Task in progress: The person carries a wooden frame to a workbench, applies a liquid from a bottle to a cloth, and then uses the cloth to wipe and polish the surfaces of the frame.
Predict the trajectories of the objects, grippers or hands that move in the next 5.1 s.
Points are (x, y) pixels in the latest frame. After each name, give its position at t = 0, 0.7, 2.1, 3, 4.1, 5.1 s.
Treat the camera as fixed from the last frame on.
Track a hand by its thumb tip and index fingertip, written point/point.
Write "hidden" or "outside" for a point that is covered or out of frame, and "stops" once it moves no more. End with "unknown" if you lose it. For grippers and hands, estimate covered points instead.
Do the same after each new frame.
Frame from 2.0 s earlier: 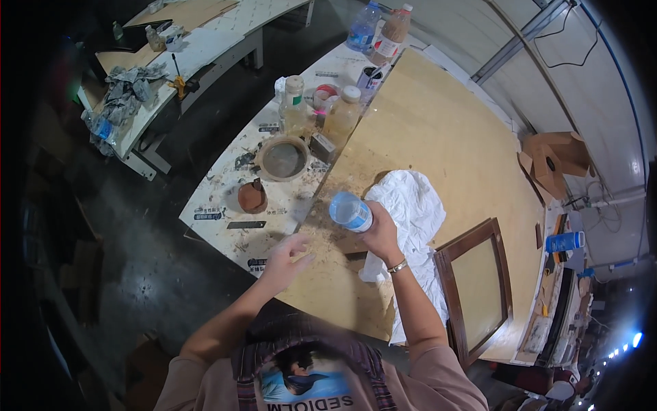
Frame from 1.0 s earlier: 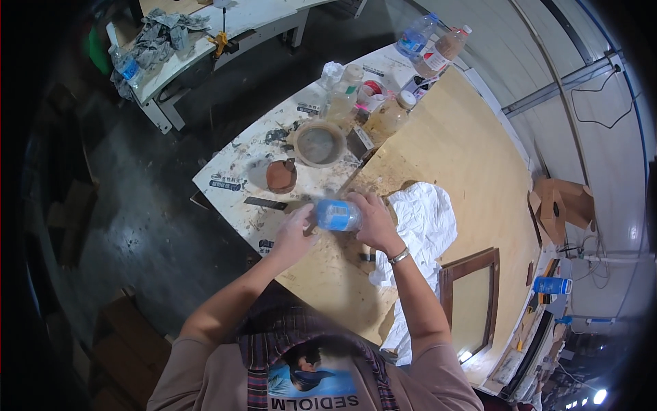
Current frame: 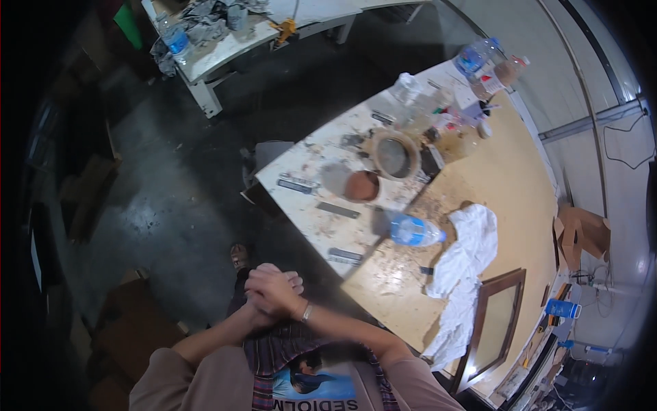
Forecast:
white cloth rag: hidden hidden (334, 177) (360, 220) (260, 226) (351, 349)
left hand: (274, 276)/(291, 275) (215, 234)/(213, 231) (256, 258)/(259, 257) (364, 256)/(373, 253) (251, 244)/(256, 234) (356, 278)/(365, 276)
right hand: (258, 290)/(256, 277) (258, 233)/(260, 230) (237, 186)/(260, 179) (263, 280)/(273, 276) (268, 256)/(273, 248) (375, 351)/(380, 338)

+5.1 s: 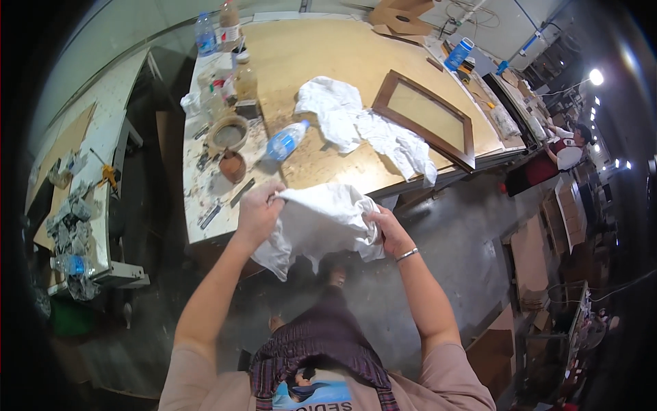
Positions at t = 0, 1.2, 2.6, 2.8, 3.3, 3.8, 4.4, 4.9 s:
cut-off clear plastic bottle with blue label: (286, 141) (290, 138) (321, 147) (325, 154) (327, 172) (329, 166) (322, 168) (321, 156)
white cloth rag: (320, 221) (358, 158) (378, 149) (378, 149) (359, 166) (361, 166) (352, 170) (346, 170)
left hand: (279, 199)/(281, 192) (289, 147)/(280, 130) (326, 163)/(311, 131) (342, 179)/(326, 157) (328, 190)/(315, 168) (321, 179)/(313, 157) (318, 182)/(308, 160) (313, 167)/(304, 149)
right hand: (366, 216)/(358, 208) (381, 144)/(379, 145) (319, 163)/(325, 143) (322, 171)/(328, 152) (368, 152)/(367, 148) (363, 128)/(361, 127) (341, 140)/(340, 139) (330, 119)/(328, 119)

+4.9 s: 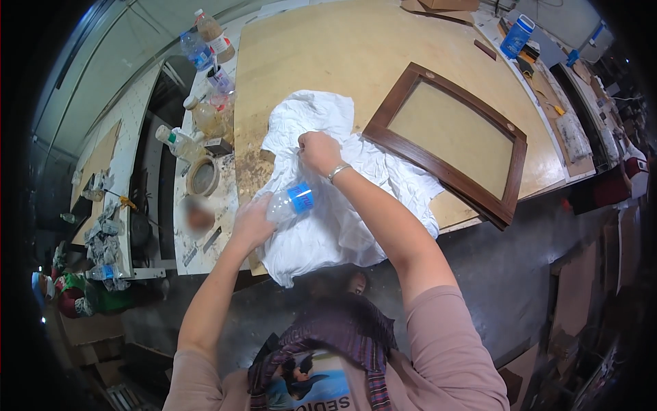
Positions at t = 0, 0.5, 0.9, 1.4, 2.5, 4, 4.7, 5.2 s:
cut-off clear plastic bottle with blue label: (288, 202) (287, 202) (291, 199) (288, 200) (276, 206) (275, 204) (269, 205) (264, 214)
left hand: (273, 220)/(268, 195) (269, 218)/(267, 193) (274, 221)/(271, 194) (272, 222)/(269, 192) (261, 226)/(260, 197) (258, 213)/(263, 189) (254, 224)/(258, 192) (268, 238)/(266, 200)
right hand: (306, 151)/(305, 151) (305, 160)/(307, 151) (318, 175)/(319, 156) (358, 221)/(359, 203) (349, 247)/(357, 234) (357, 214)/(363, 210) (361, 204)/(361, 207) (364, 209)/(364, 210)

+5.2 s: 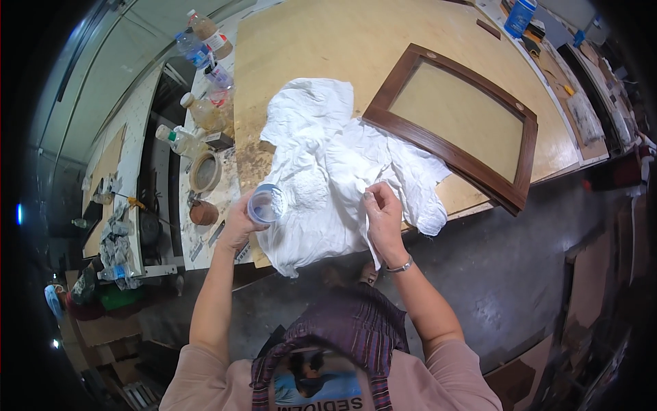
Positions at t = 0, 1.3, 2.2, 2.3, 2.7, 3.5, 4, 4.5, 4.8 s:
cut-off clear plastic bottle with blue label: (265, 206) (269, 199) (268, 205) (266, 206) (250, 189) (210, 192) (192, 202) (269, 200) (279, 195)
white cloth rag: (317, 209) (310, 207) (308, 205) (306, 206) (305, 209) (297, 208) (300, 207) stops
left hand: (269, 229)/(266, 191) (269, 225)/(269, 189) (275, 215)/(271, 188) (274, 218)/(269, 188) (268, 216)/(264, 185) (230, 219)/(222, 196) (201, 228)/(192, 197) (261, 215)/(258, 199) (269, 207)/(267, 190)
right hand: (365, 195)/(364, 197) (326, 189)/(328, 194) (333, 198)/(334, 199) (332, 198)/(332, 200) (331, 200)/(332, 203) (340, 203)/(340, 205) (344, 201)/(345, 204) (336, 201)/(335, 201) (333, 203)/(332, 203)

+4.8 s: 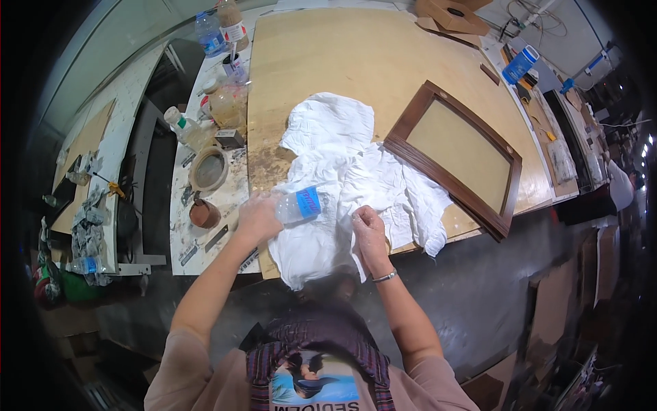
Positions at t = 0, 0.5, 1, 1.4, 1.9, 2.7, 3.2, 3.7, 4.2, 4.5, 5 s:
cut-off clear plastic bottle with blue label: (296, 206) (298, 212) (298, 200) (284, 215) (181, 240) (195, 196) (198, 194) (183, 194) stops
white cloth rag: (323, 224) (328, 222) (330, 220) (323, 222) (321, 221) (323, 216) (326, 215) (323, 218) (334, 221) (338, 214) (326, 216)
left hand: (283, 217)/(280, 199) (286, 237)/(295, 203) (304, 226)/(308, 198) (283, 232)/(282, 199) (186, 254)/(175, 229) (175, 197)/(185, 182) (177, 193)/(186, 174) (199, 223)/(195, 200) (321, 163)/(316, 150) (339, 162)/(343, 153) (332, 166)/(337, 153)
right hand: (352, 220)/(353, 220) (355, 220)/(356, 221) (355, 221)/(355, 222) (355, 221)/(357, 223) (362, 222)/(363, 223) (366, 228)/(366, 230) (365, 225)/(365, 227) (370, 228)/(372, 231) (374, 177)/(376, 179) (359, 164)/(361, 160) (341, 183)/(332, 160)

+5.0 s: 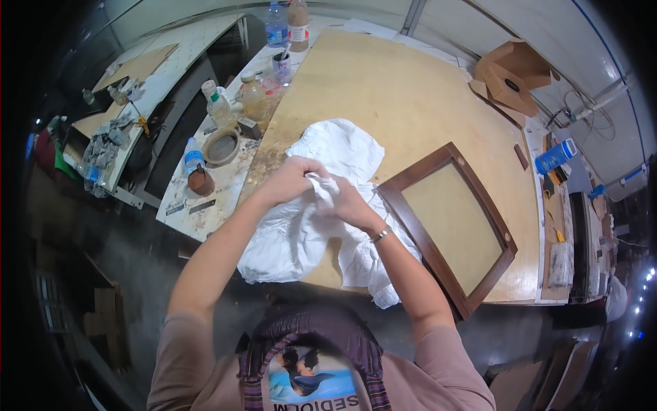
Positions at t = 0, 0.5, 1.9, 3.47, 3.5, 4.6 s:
white cloth rag: (296, 228) (289, 232) (303, 207) (315, 210) (316, 212) (328, 221)
left hand: (317, 187)/(328, 178) (279, 200)/(279, 194) (306, 231)/(299, 232) (316, 220)/(318, 196) (317, 224)/(319, 199) (305, 240)/(311, 230)
right hand: (323, 206)/(324, 183) (307, 199)/(304, 189) (305, 189)/(303, 179) (297, 244)/(288, 215) (296, 246)/(288, 218) (334, 257)/(313, 249)

